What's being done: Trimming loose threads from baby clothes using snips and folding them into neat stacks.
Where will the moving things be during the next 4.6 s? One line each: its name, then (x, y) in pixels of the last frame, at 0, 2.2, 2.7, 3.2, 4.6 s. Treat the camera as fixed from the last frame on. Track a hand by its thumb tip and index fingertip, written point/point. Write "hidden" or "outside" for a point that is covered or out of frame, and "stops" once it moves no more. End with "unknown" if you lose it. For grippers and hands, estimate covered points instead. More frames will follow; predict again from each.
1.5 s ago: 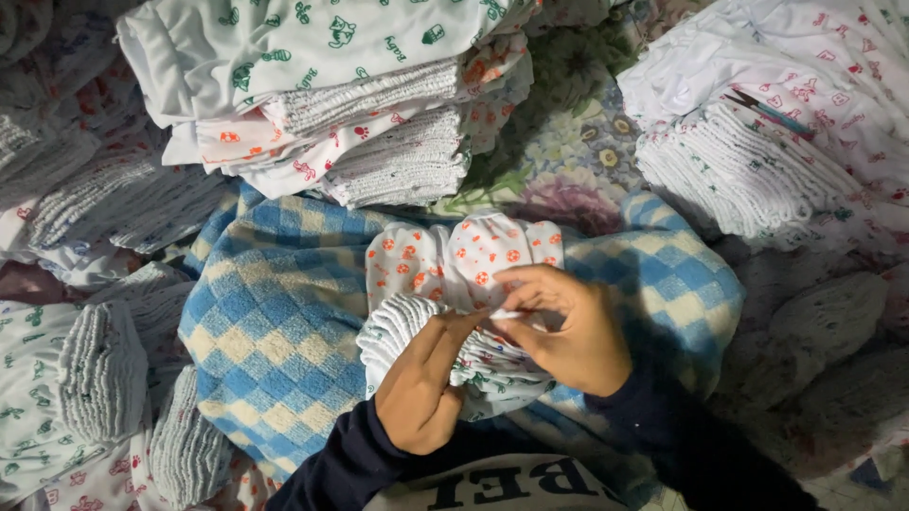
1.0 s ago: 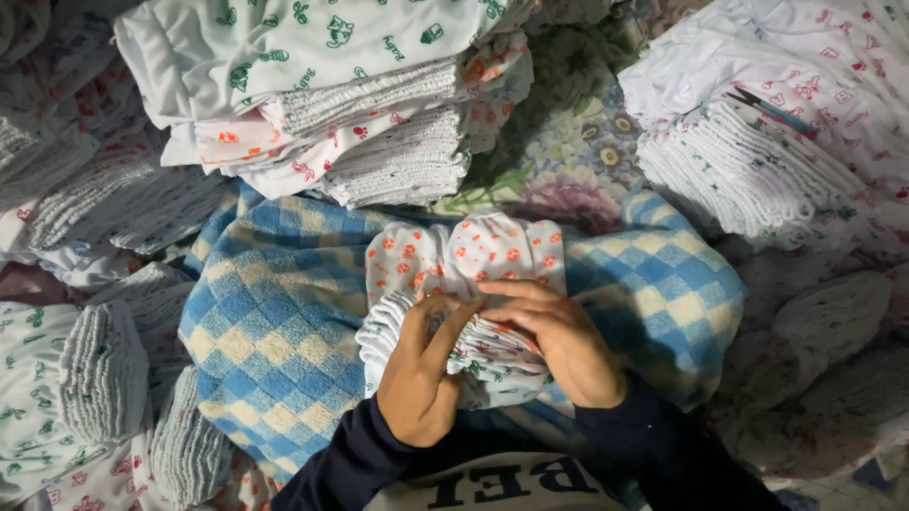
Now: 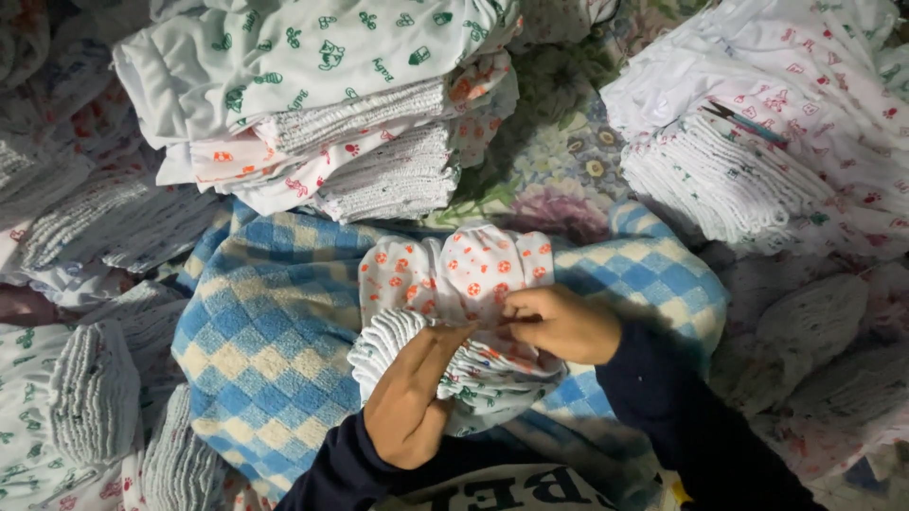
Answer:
left hand: (440, 408)/(473, 330) (424, 380)/(482, 320) (431, 379)/(491, 318) (437, 376)/(494, 316) (466, 363)/(477, 285)

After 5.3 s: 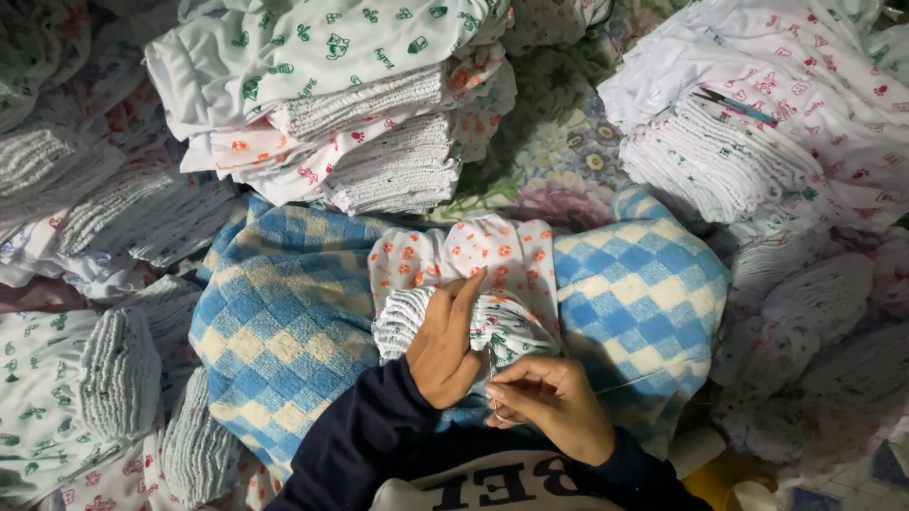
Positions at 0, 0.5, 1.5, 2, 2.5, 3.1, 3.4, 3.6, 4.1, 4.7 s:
needle with white thread: (491, 372) (493, 376) (501, 390) (494, 386) (496, 382) (498, 381) (501, 381) (501, 376) hidden hidden
left hand: (474, 355)/(483, 275) (482, 359)/(491, 286) (486, 377)/(496, 302) (485, 373)/(494, 300) (486, 376)/(497, 308) (487, 372)/(495, 303) (487, 377)/(500, 305) (490, 377)/(502, 307) (492, 382)/(503, 318) (492, 351)/(502, 313)
right hand: (494, 395)/(490, 389) (495, 390)/(493, 384) (503, 419)/(504, 421) (493, 410)/(494, 414) (496, 404)/(497, 406) (506, 404)/(500, 395) (516, 408)/(507, 388) (516, 398)/(511, 376) (507, 384)/(515, 325) (499, 348)/(493, 330)

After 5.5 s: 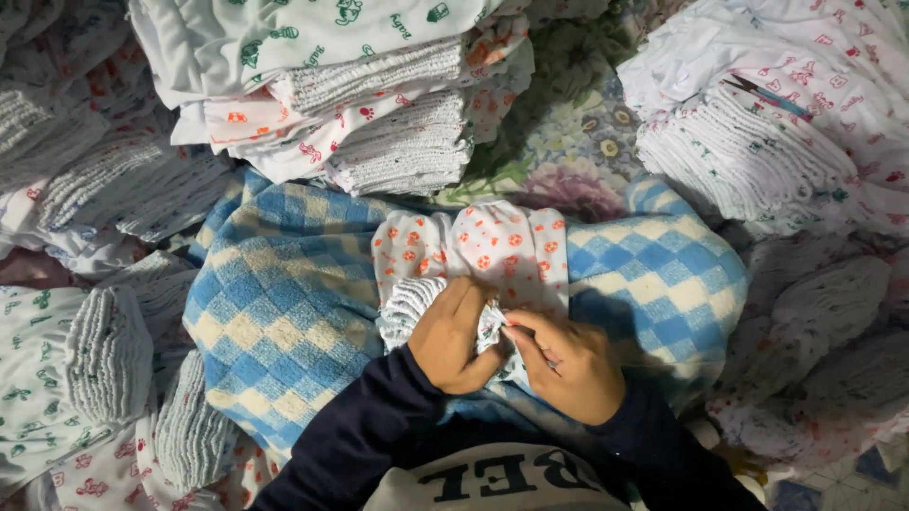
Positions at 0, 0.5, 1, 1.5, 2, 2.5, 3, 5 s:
needle with white thread: hidden hidden hidden (520, 302) (606, 272) hidden hidden hidden
left hand: (497, 345)/(499, 296) (486, 345)/(496, 301) (477, 345)/(490, 305) (475, 348)/(498, 314) (489, 353)/(494, 304) (493, 347)/(498, 295) (489, 346)/(495, 298) (501, 341)/(514, 311)
right hand: (514, 335)/(510, 317) (506, 327)/(503, 311) (497, 299)/(495, 301) (523, 305)/(524, 304) (815, 217)/(833, 226) (504, 307)/(509, 305) (501, 321)/(504, 314) unknown

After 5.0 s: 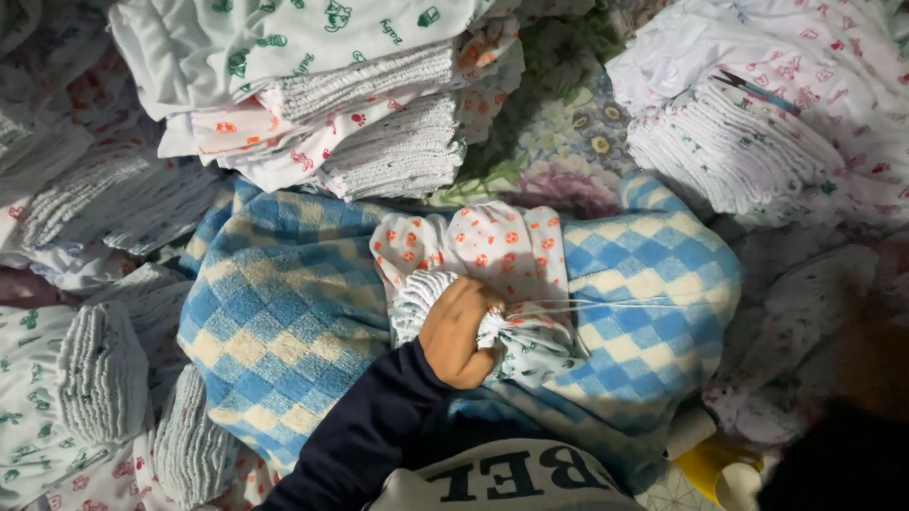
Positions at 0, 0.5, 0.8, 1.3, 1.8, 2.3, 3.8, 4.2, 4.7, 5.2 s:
needle with white thread: hidden (523, 314) (524, 314) (526, 312) (513, 315) (498, 290) (564, 255) (514, 313) (596, 310) (537, 335)

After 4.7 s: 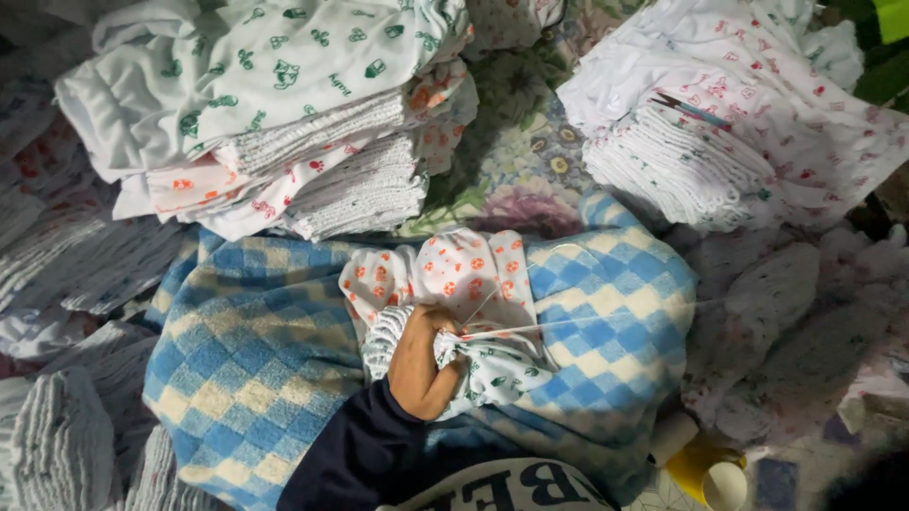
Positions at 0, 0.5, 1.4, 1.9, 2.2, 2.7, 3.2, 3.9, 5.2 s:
bundle of printed baby pants: (446, 315) (447, 314) (440, 314) (445, 320) (450, 324) (443, 333) (441, 335) (440, 338) (445, 293)
blue and pink thread snips: (690, 111) (690, 111) (690, 111) (690, 111) (690, 111) (674, 110) (610, 311) (504, 397) (661, 300)
needle with white thread: (568, 321) (513, 351) (504, 363) (631, 344) (524, 369) (526, 363) (528, 356) (521, 359) (630, 267)
left hand: (459, 362)/(459, 329) (464, 365)/(463, 334) (468, 372)/(469, 336) (467, 393)/(472, 359) (471, 402)/(477, 380) (460, 387)/(457, 381) (468, 365)/(480, 359) (469, 370)/(471, 364) (613, 277)/(616, 271)
right hand: (770, 333)/(779, 341) (794, 300)/(798, 294) (492, 381)/(490, 361) (814, 333)/(825, 342) (772, 283)/(778, 270) (681, 125)/(690, 111) (612, 327)/(599, 335) (482, 400)/(483, 391) (618, 307)/(613, 289)

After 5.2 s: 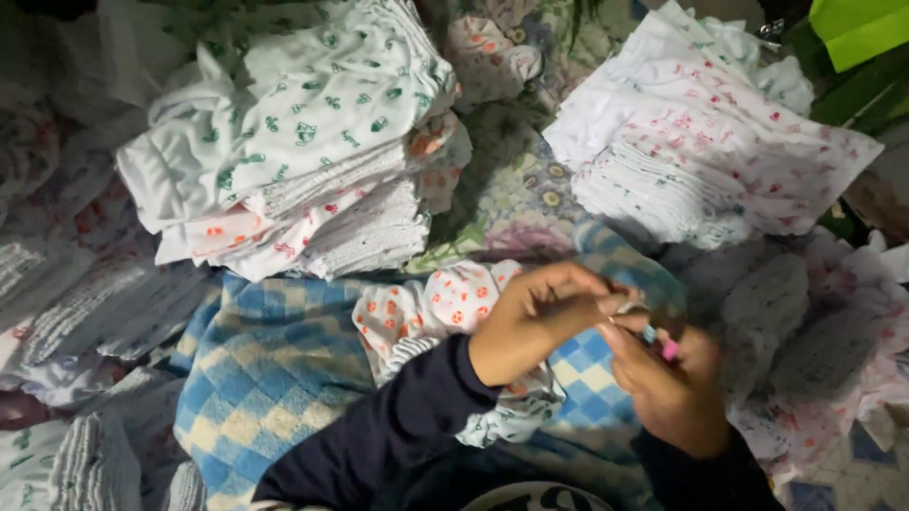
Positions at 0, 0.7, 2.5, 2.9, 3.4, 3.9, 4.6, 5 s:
bundle of printed baby pants: (443, 341) (443, 341) (466, 340) (463, 346) (450, 315) (461, 245) (466, 235) (468, 283)
blue and pink thread snips: (649, 334) (646, 381) hidden hidden (730, 173) stops
needle with white thread: (622, 304) (624, 360) hidden hidden hidden hidden hidden hidden
left hand: (605, 313)/(606, 308) (620, 364)/(619, 363) (496, 427)/(523, 363) (477, 394)/(494, 343) (439, 360)/(446, 288) (496, 302)/(432, 223) (443, 73)/(426, 54) (427, 392)/(434, 324)
right hand: (617, 343)/(612, 326) (637, 396)/(637, 387) outside/(903, 174) (728, 174)/(748, 153) (496, 311)/(497, 301) (497, 282)/(495, 228) (548, 154)/(532, 67) (527, 399)/(502, 337)

